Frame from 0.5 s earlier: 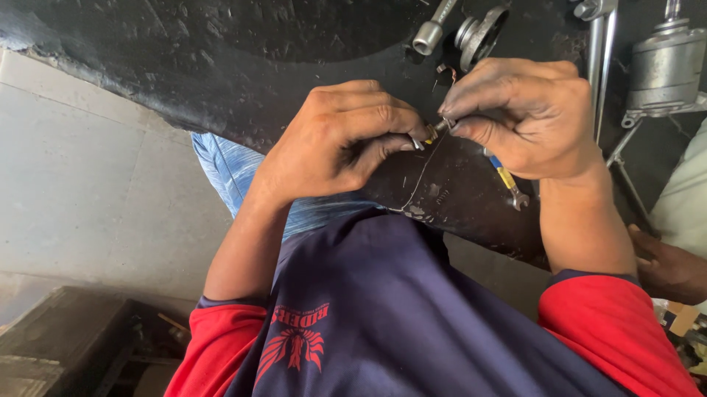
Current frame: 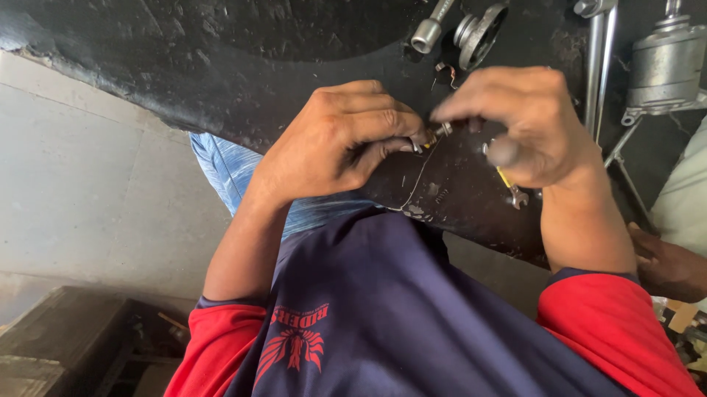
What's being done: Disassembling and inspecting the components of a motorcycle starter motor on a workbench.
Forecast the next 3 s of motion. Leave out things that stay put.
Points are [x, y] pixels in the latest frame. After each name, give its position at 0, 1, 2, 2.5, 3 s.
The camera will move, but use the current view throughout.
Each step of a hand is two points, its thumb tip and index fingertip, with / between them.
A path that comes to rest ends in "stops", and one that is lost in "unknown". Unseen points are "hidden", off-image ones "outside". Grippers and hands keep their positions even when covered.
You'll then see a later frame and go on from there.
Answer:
left hand: [407, 151]/[420, 138] [400, 146]/[418, 127] [410, 129]/[406, 84] [406, 121]/[402, 85] [407, 101]/[398, 69]
right hand: [484, 134]/[450, 112] [448, 130]/[451, 116] unknown

